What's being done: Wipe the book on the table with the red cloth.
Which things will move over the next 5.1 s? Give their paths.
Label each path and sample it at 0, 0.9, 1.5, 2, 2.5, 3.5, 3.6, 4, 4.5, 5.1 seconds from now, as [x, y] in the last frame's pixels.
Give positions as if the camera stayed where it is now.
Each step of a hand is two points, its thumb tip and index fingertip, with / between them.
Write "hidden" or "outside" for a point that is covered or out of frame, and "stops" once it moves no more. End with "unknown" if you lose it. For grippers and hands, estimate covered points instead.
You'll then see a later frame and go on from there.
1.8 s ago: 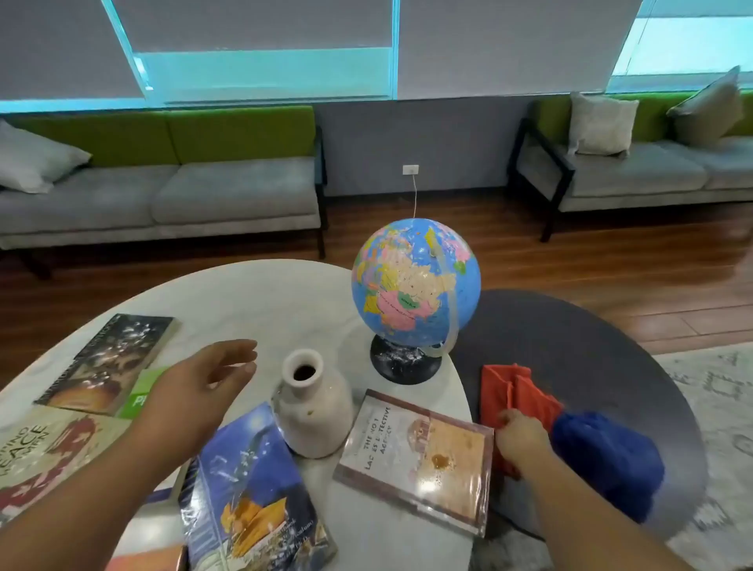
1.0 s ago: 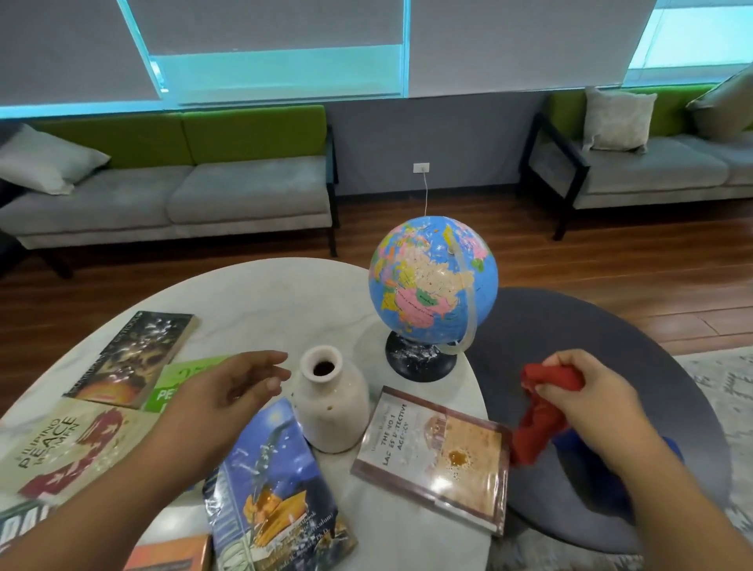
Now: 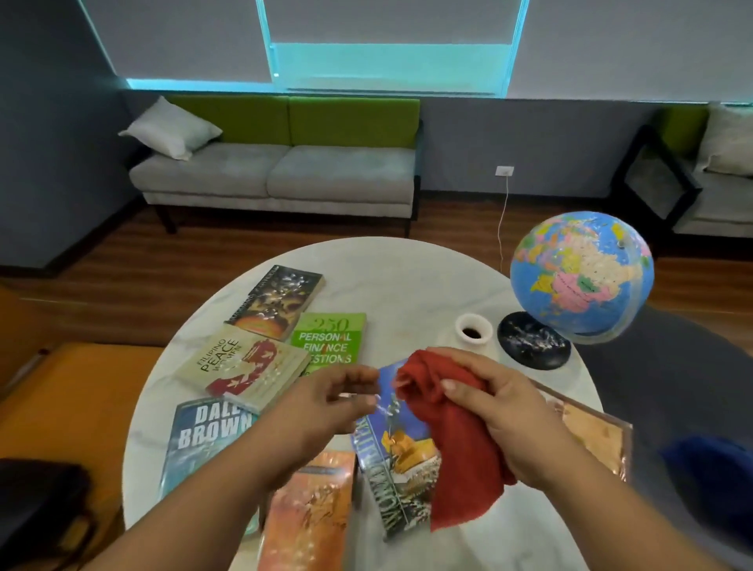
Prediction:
red cloth: [456, 438] [428, 453] [413, 461] [435, 443] [463, 536] [442, 531] [407, 492] [446, 463] [460, 519] [414, 490]
blue World Literature book: [400, 453] [397, 441] [395, 440] [399, 441] [399, 442] [400, 441] [401, 440] [399, 445] [404, 483] [399, 483]
left hand: [380, 401]/[382, 381] [385, 479]/[364, 416] [379, 486]/[363, 417] [378, 485]/[364, 416] [377, 486]/[364, 417] [376, 481]/[365, 420] [375, 481]/[364, 421] [374, 483]/[358, 423] [373, 519]/[362, 465] [373, 514]/[368, 439]
right hand: [438, 386]/[427, 355] [426, 469]/[410, 441] [414, 470]/[403, 448] [423, 448]/[420, 435] [422, 483]/[400, 454] [416, 476]/[403, 455] [402, 509]/[386, 486] [450, 478]/[452, 453] [468, 519]/[442, 486] [405, 513]/[398, 484]

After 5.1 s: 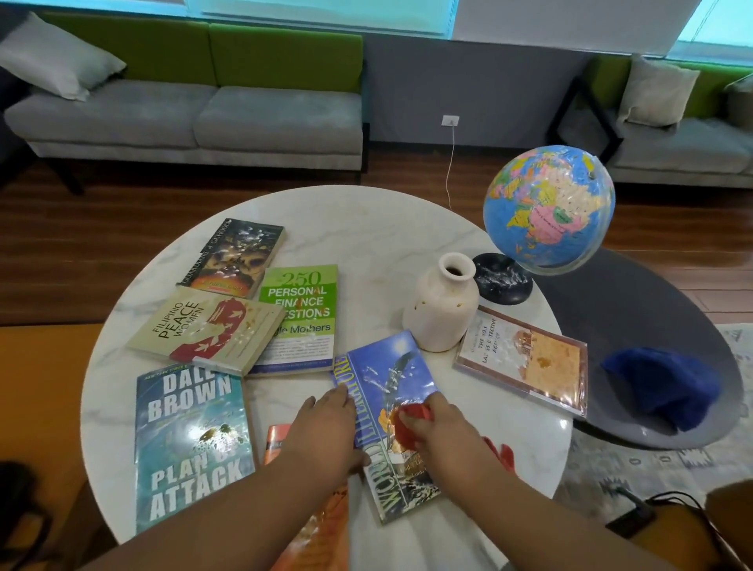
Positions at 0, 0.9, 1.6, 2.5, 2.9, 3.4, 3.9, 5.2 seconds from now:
red cloth: [409, 424] [387, 435] [384, 466] [439, 465] [442, 443] [424, 442] [420, 430] [472, 471]
blue World Literature book: [391, 421] [392, 417] [397, 415] [434, 447] [439, 440] [441, 440] [441, 441] [438, 447]
left hand: [372, 452]/[357, 385] [366, 452]/[354, 395] [359, 435]/[352, 390] [398, 464]/[369, 389] [386, 444]/[370, 399] [387, 438]/[369, 396] [380, 434]/[371, 399] [375, 432]/[371, 391]
right hand: [403, 445]/[392, 422] [391, 444]/[370, 422] [394, 482]/[365, 458] [444, 475]/[423, 443] [447, 451]/[425, 430] [431, 452]/[413, 434] [427, 434]/[408, 413] [424, 403]/[410, 406]

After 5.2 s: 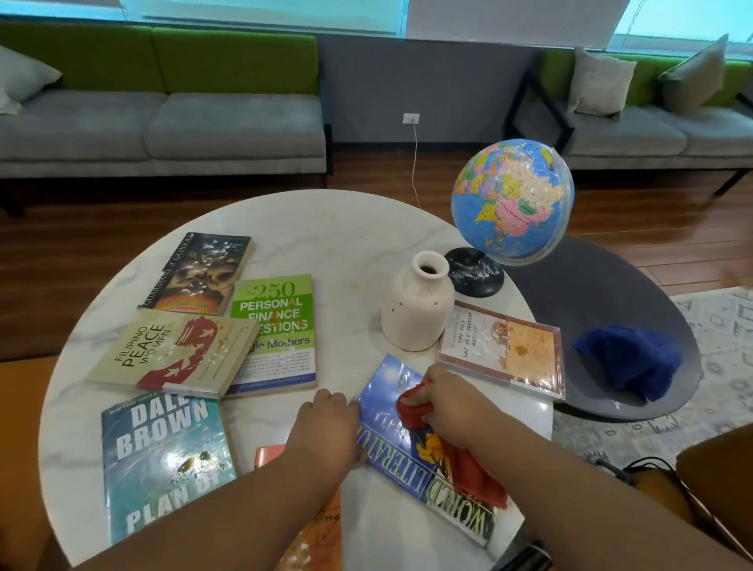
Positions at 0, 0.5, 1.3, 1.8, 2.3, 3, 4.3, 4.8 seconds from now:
red cloth: [465, 465] [455, 494] [455, 481] [425, 443] [441, 495] [480, 433] [412, 441] [465, 463]
blue World Literature book: [429, 445] [431, 443] [423, 443] [424, 436] [429, 431] [427, 443] [412, 444] [414, 431]
left hand: [365, 438]/[357, 397] [362, 439]/[357, 394] [355, 432]/[357, 392] [359, 435]/[357, 391] [359, 433]/[357, 393] [363, 436]/[360, 391] [331, 424]/[331, 419] [341, 431]/[335, 413]
right hand: [411, 403]/[398, 408] [397, 434]/[376, 438] [419, 423]/[412, 414] [431, 456]/[409, 449] [424, 528]/[419, 496] [475, 435]/[465, 415] [396, 374]/[379, 366] [424, 409]/[436, 407]

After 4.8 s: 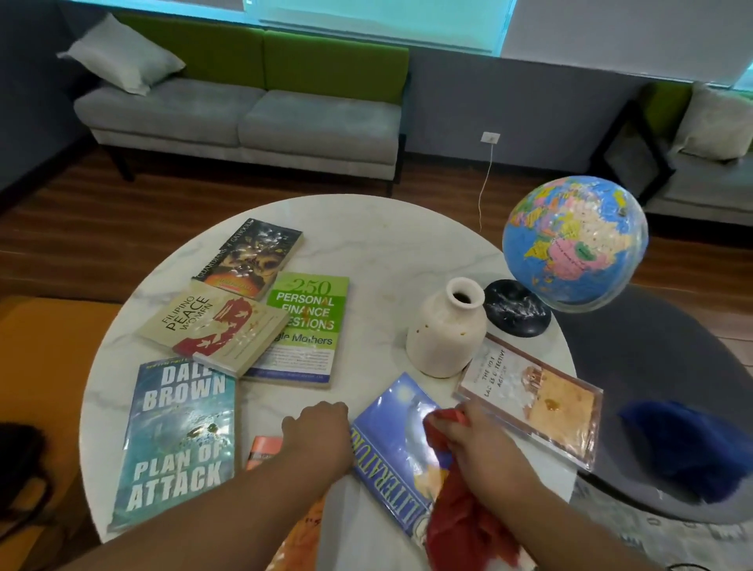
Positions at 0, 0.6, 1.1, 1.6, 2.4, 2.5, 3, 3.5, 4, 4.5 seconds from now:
red cloth: [459, 512] [498, 546] [508, 493] [532, 488] [541, 557] [558, 550] [480, 527] [419, 477] [398, 465] [508, 436]
blue World Literature book: [414, 461] [426, 477] [435, 478] [434, 477] [440, 474] [433, 465] [401, 399] [348, 361] [325, 319] [374, 256]
left hand: [342, 441]/[340, 420] [349, 444]/[345, 420] [359, 447]/[352, 420] [361, 453]/[352, 418] [381, 424]/[371, 419] [370, 407]/[369, 402] [365, 325]/[380, 321] [306, 432]/[308, 351] [270, 387]/[275, 345] [342, 295]/[345, 282]
right hand: [428, 442]/[442, 443] [492, 468]/[476, 444] [506, 499]/[500, 481] [534, 488]/[519, 455] [537, 495]/[523, 472] [550, 480]/[541, 474] [433, 468]/[432, 424] [392, 425]/[388, 400] [378, 383]/[373, 364] [486, 365]/[481, 369]

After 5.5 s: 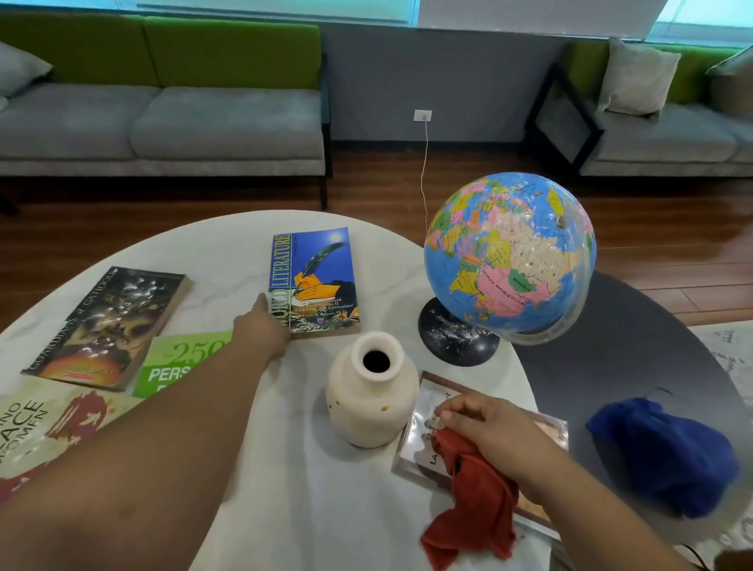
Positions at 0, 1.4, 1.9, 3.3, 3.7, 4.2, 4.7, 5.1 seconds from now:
red cloth: [473, 500] outside outside outside outside outside outside outside
white and tan book with brown border: [482, 453] outside outside outside outside outside outside outside
left hand: [286, 326]/[258, 296] outside/[342, 552] outside/[297, 557] outside/[297, 564] outside/[299, 559] stops
right hand: [440, 414]/[436, 417] outside outside outside outside outside outside outside

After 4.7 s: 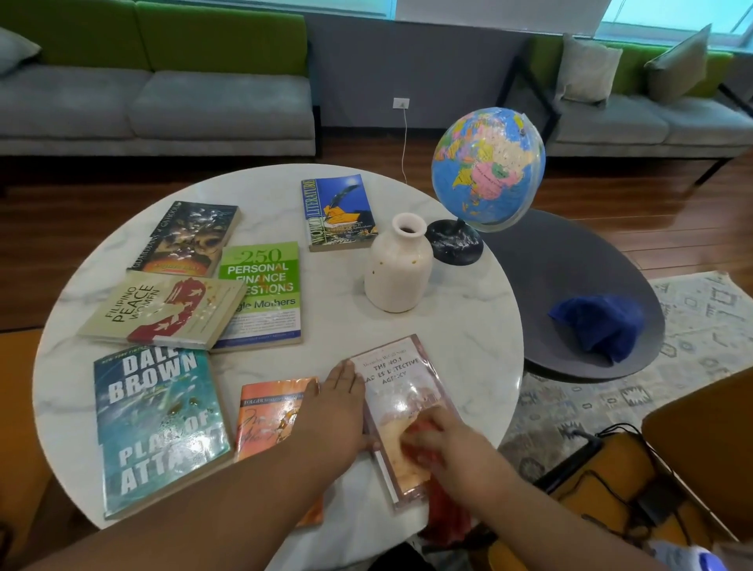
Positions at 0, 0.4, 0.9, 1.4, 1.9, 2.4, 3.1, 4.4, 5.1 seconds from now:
red cloth: [441, 494] [445, 478] [428, 496] [431, 488] [446, 475] [444, 463] [435, 480] [404, 477] [433, 458]
left hand: [383, 434]/[362, 360] [382, 433]/[362, 360] [380, 429]/[360, 361] [381, 433]/[361, 362] [382, 434]/[361, 361] [381, 433]/[361, 362] [382, 436]/[361, 361] [381, 446]/[348, 353] [381, 447]/[349, 351]
right hand: [409, 449]/[392, 430] [409, 413]/[398, 397] [378, 439]/[372, 424] [405, 409]/[399, 401] [412, 413]/[401, 394] [408, 384]/[398, 372] [387, 414]/[374, 399] [365, 394]/[355, 384] [399, 389]/[397, 386]

